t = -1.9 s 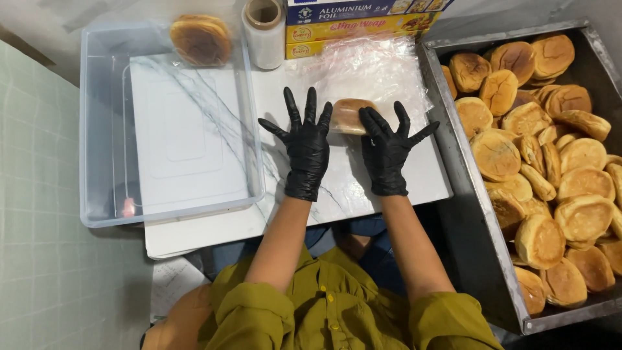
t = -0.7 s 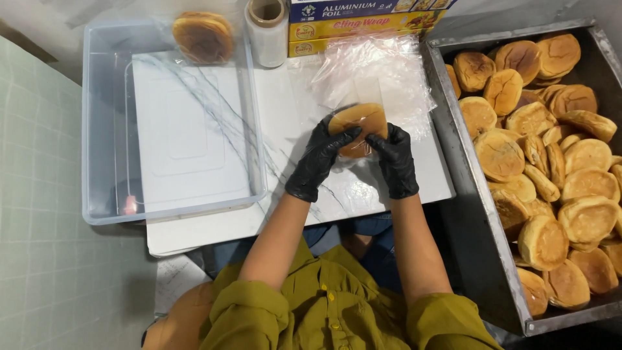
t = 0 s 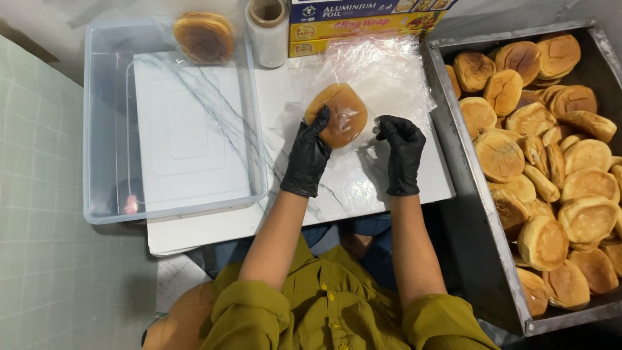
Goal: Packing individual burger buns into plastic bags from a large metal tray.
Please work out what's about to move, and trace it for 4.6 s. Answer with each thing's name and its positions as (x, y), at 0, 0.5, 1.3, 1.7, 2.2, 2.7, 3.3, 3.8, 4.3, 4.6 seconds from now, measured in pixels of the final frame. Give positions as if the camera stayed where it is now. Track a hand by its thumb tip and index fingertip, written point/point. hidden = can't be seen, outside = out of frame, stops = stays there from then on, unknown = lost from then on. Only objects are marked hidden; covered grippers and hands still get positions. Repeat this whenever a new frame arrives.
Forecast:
burger bun in clear bag: (336, 115) (337, 113) (349, 119) (361, 120) (362, 123) (356, 134) (355, 138) (353, 140) (357, 137) (353, 141)
left hand: (328, 109)/(327, 97) (325, 112)/(322, 99) (338, 119)/(336, 105) (334, 111)/(335, 91) (297, 107)/(308, 92) (327, 107)/(322, 106) (315, 110)/(315, 108) (307, 104)/(293, 99) (333, 113)/(325, 116) (332, 113)/(311, 101)
right hand: (381, 122)/(384, 118) (357, 133)/(360, 135) (354, 133)/(361, 128) (357, 125)/(366, 115) (360, 125)/(368, 113) (352, 139)/(359, 126) (348, 140)/(357, 129) (348, 143)/(354, 130) (352, 139)/(357, 126) (347, 146)/(353, 135)

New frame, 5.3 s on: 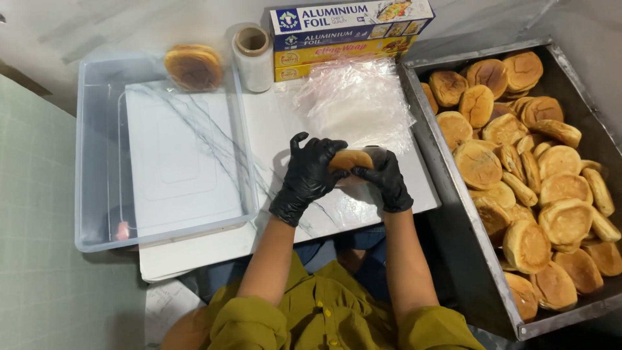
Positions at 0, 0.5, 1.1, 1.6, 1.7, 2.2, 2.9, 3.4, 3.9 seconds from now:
burger bun in clear bag: (350, 161) (311, 149) (202, 98) (204, 82) stops
left hand: (345, 177)/(344, 143) (294, 155)/(293, 125) (196, 98)/(186, 76) (193, 81)/(190, 63) (190, 81)/(188, 61) (193, 90)/(188, 74) (199, 84)/(134, 54) (205, 83)/(128, 44) (223, 103)/(215, 74)
right hand: (341, 161)/(353, 148) (356, 157)/(363, 147) (350, 177)/(359, 165) (369, 163)/(356, 162) stops

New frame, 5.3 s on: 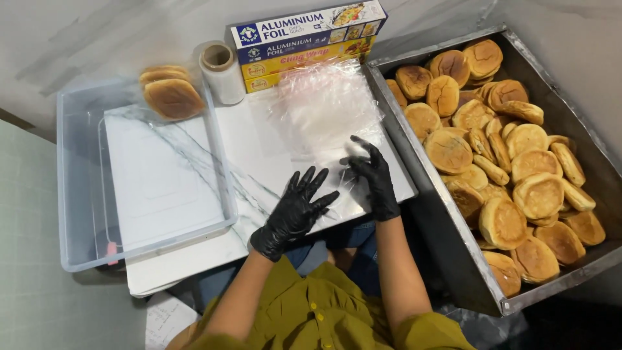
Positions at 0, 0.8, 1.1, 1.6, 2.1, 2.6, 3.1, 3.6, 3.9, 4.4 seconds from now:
clear plastic bag: (342, 191) (332, 197) (332, 197) (328, 204) (327, 208) (336, 193) (338, 206) (336, 201) (336, 204) (334, 199)
left hand: (327, 208)/(340, 194) (310, 190)/(307, 176) (314, 191)/(310, 177) (306, 189)/(307, 186) (306, 199)/(303, 190) (328, 209)/(286, 159) (325, 213)/(299, 161) (322, 203)/(309, 165) (314, 196)/(306, 176) (309, 194)/(301, 194)
right hand: (351, 162)/(358, 146) (349, 169)/(352, 167) (359, 169)/(359, 170) (366, 180)/(364, 172) (351, 176)/(351, 176) (377, 159)/(377, 158) (379, 162)/(377, 161) (362, 165)/(357, 165) (365, 166)/(360, 164) (365, 170)/(358, 162)

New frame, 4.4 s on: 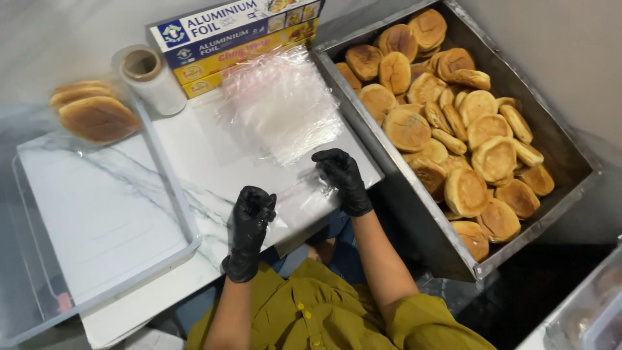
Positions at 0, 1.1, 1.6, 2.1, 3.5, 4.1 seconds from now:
clear plastic bag: (301, 197) (324, 192) (322, 193) (319, 196) (305, 203) (305, 202)
golden burger bun: (466, 192) (460, 188) (500, 177) (442, 154) (297, 155) (293, 161)
left hand: (274, 197)/(266, 198) (285, 201)/(281, 200) (283, 203)/(280, 198) (282, 198)/(277, 195) (280, 200)/(278, 198) (274, 198)/(275, 201)
right hand: (327, 163)/(319, 156) (443, 205)/(467, 172) (522, 182)/(553, 164) (445, 160)/(470, 142) (308, 155)/(308, 121) (319, 184)/(307, 124)

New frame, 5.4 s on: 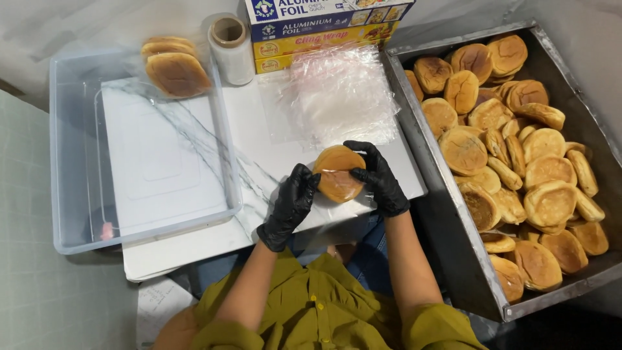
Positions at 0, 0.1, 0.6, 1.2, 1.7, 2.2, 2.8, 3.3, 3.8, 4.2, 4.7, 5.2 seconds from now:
clear plastic bag: (341, 192) (343, 184) (342, 156) (341, 159) (340, 160) (340, 157) (343, 160) (340, 154) (340, 156) (342, 162) stops
golden burger bun: (339, 173) (341, 163) (341, 137) (340, 147) (340, 150) (339, 150) (342, 154) (339, 148) (338, 152) (342, 160) (343, 161) (338, 166)
left hand: (317, 177)/(311, 181) (318, 167)/(312, 173) (314, 127)/(310, 136) (325, 137)/(305, 120) (336, 153)/(325, 126) (335, 151)/(324, 125) (336, 153)/(327, 127) (336, 150)/(323, 118) (337, 149)/(327, 132) (346, 151)/(323, 144) (325, 138)/(335, 134) (320, 140)/(328, 131)
right hand: (352, 171)/(352, 141) (366, 166)/(355, 130) (350, 137)/(357, 136) (341, 142)/(339, 119) (347, 140)/(341, 123) (378, 128)/(374, 109) (378, 138)/(373, 111) (367, 140)/(362, 111) (371, 148)/(373, 124) (359, 140)/(362, 132) (351, 143)/(360, 139) (347, 141)/(353, 139)

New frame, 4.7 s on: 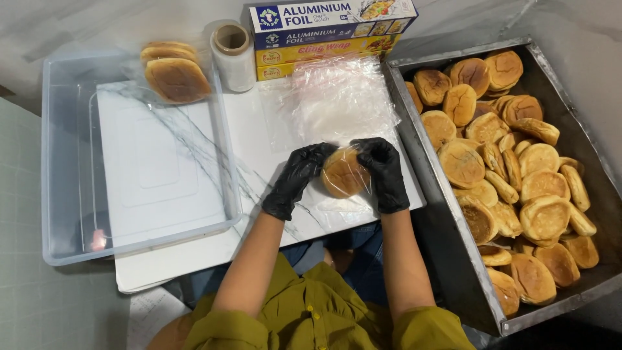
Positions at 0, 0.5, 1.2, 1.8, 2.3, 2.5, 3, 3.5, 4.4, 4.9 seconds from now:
clear plastic bag: (345, 173) (341, 175) (336, 170) (330, 160) (330, 155) (330, 155) (330, 162) (346, 144) (342, 125) (343, 126)
golden burger bun: (345, 172) (340, 177) (327, 177) (325, 167) (327, 160) (327, 160) (327, 167) (345, 149) (343, 133) (343, 134)
left hand: (329, 149)/(338, 145) (323, 150)/(330, 142) (319, 141)/(330, 132) (311, 132)/(320, 125) (305, 130)/(306, 125) (303, 131)/(304, 127) (308, 137)/(308, 132) (323, 148)/(328, 133) (319, 137)/(320, 130) (315, 138)/(317, 128)
right hand: (354, 154)/(362, 150) (350, 152)/(356, 150) (379, 139)/(382, 131) (362, 149)/(366, 126) (357, 146)/(359, 146) (362, 145)/(363, 146) (333, 170)/(348, 135) (369, 148)/(374, 127) (373, 142)/(376, 144) (371, 145)/(376, 144)

